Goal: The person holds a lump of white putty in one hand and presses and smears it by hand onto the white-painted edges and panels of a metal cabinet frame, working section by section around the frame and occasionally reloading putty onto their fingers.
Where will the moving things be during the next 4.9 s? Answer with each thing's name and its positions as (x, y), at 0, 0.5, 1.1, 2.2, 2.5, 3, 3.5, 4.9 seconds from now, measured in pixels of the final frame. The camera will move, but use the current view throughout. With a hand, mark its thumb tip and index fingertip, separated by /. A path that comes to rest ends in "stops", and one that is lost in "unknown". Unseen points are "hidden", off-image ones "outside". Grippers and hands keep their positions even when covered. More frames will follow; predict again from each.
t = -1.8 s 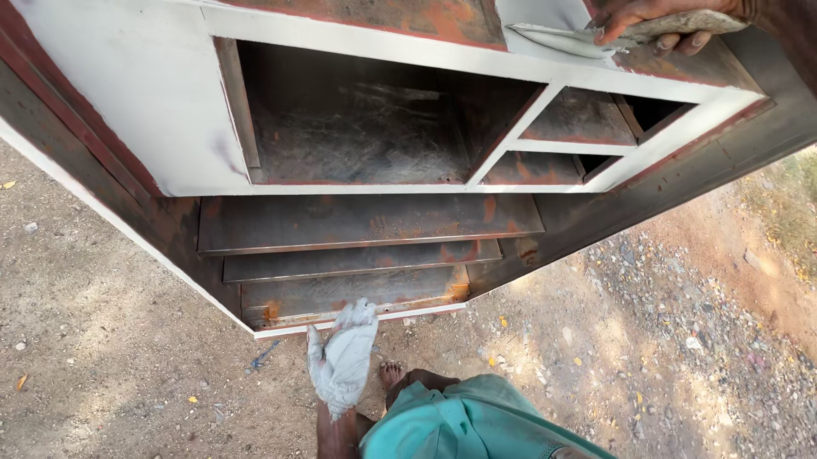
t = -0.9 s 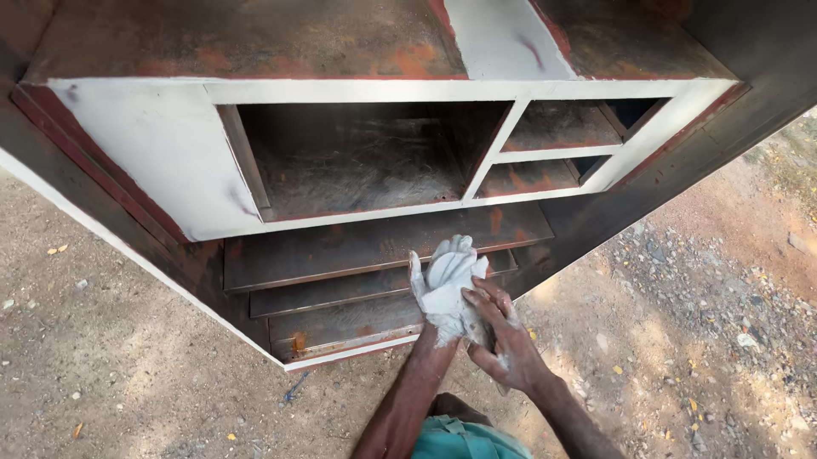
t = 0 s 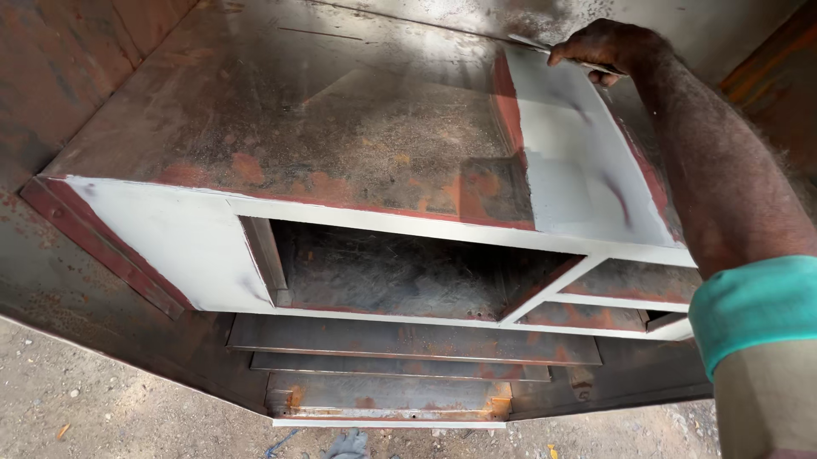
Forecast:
putty-coated wide scraper: (562, 55) (526, 47) (594, 115) outside outside outside outside outside
lump of white putty: (345, 451) (345, 445) (350, 454) (439, 426) (428, 433) outside outside outside
left hand: (333, 381)/(370, 364) (323, 385)/(359, 365) (320, 416)/(359, 397) (392, 403)/(454, 385) (388, 374)/(457, 368) (443, 391)/(500, 413) (430, 388)/(427, 346) (278, 433)/(340, 396)
right hand: (550, 63)/(576, 65) (519, 59)/(539, 59) (588, 126)/(594, 125) outside outside/(516, 451) outside outside outside

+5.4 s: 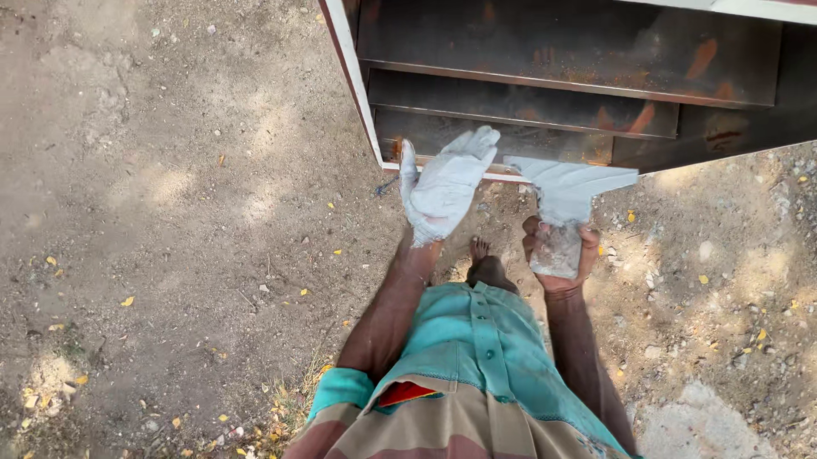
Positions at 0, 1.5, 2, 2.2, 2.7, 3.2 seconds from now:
lump of white putty: (446, 189) (430, 227) (432, 232) (433, 231) (437, 217) (439, 194)
left hand: (406, 142)/(475, 128) (408, 192)/(431, 184) (408, 201)/(430, 192) (409, 199)/(430, 190) (413, 187)/(434, 177) (403, 156)/(431, 142)

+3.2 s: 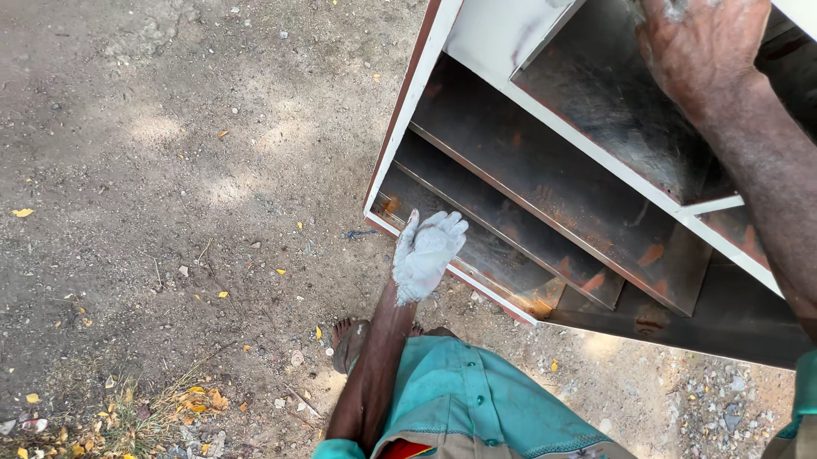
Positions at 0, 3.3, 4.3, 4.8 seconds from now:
putty-coated wide scraper: hidden (588, 118) (470, 257) (527, 197)
lump of white putty: (426, 256) (418, 244) (436, 223) (376, 238)
left hand: (412, 210)/(442, 210) (398, 205)/(421, 192) (398, 190)/(441, 185) (368, 197)/(391, 193)
right hand: (648, 30)/(673, 2) (578, 151)/(588, 92) (473, 295)/(472, 245) (526, 226)/(528, 190)

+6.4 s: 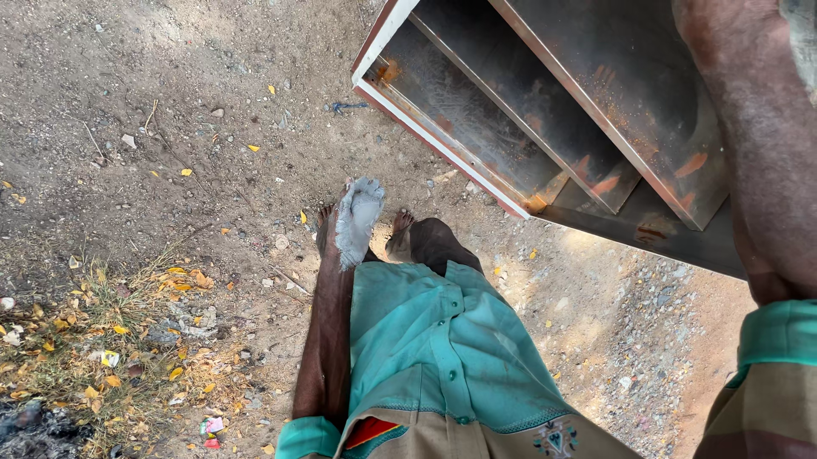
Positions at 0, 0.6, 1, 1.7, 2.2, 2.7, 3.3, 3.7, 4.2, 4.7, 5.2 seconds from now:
putty-coated wide scraper: hidden (738, 18) (553, 172) (538, 167) (434, 181) outside outside outside outside (622, 102) (543, 156)
lump of white putty: (360, 218) (406, 180) (453, 166) (446, 136) (452, 88) (311, 85) (279, 53) (291, 43) (283, 62) outside (521, 11)
left hand: (348, 178)/(366, 174) (390, 142)/(409, 113) (404, 110)/(482, 92) (399, 49)/(492, 58) outside/(501, 61) (325, 24)/(362, 49) outside/(333, 23) outside/(346, 12) (297, 1)/(328, 35) outside outside

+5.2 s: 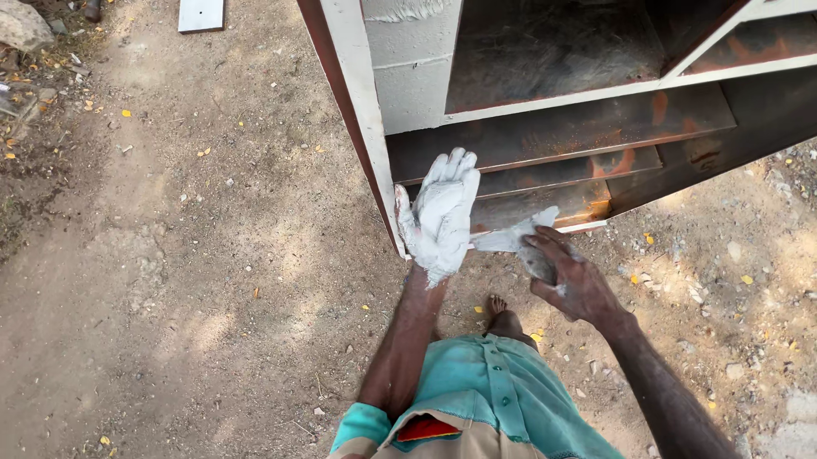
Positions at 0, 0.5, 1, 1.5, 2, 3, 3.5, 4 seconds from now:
putty-coated wide scraper: (530, 242) (649, 166) outside outside (555, 53) (529, 191) (514, 255) (532, 246)
lump of white putty: (442, 217) (483, 216) (456, 273) (436, 303) (433, 247) (472, 211) (489, 243) (503, 226)
left hand: (399, 196)/(441, 165) (429, 182)/(498, 142) (410, 254)/(445, 221) (387, 296)/(414, 255) (372, 254)/(401, 189) (427, 188)/(483, 164) (441, 196)/(462, 155) (390, 198)/(431, 183)
right hand: (536, 286)/(531, 231) (649, 194)/(627, 165) (770, 18)/outside outside (594, 88)/(522, 61) (553, 202)/(522, 185) (541, 239)/(499, 259) (569, 251)/(511, 245)

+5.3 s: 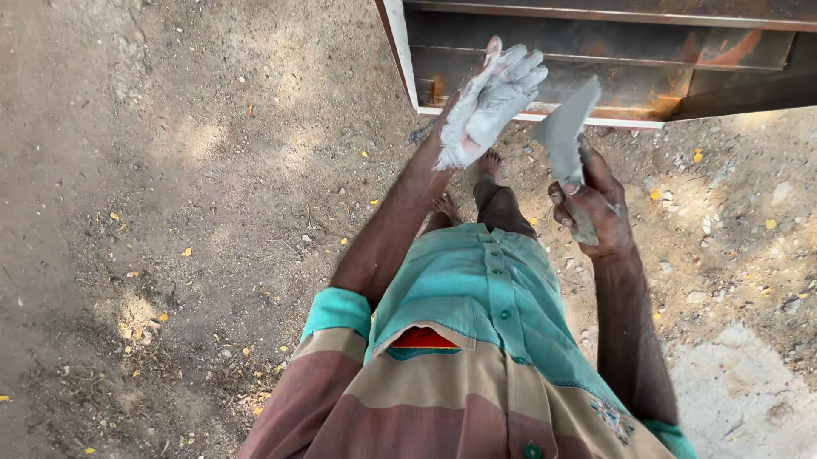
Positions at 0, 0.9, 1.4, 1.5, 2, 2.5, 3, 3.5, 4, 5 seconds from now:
putty-coated wide scraper: (567, 156) outside outside outside outside outside outside outside outside outside
lump of white putty: (493, 112) (406, 185) (384, 195) (385, 193) (390, 205) (388, 204) (395, 196) (406, 190) stops
left hand: (475, 64)/(516, 53) (395, 146)/(425, 145) (372, 156)/(401, 156) (371, 154)/(401, 153) (379, 166)/(407, 162) (376, 167)/(401, 164) (388, 158)/(417, 158) (402, 149)/(431, 152) stops
right hand: (574, 190)/(577, 149) outside outside outside outside outside outside outside outside outside

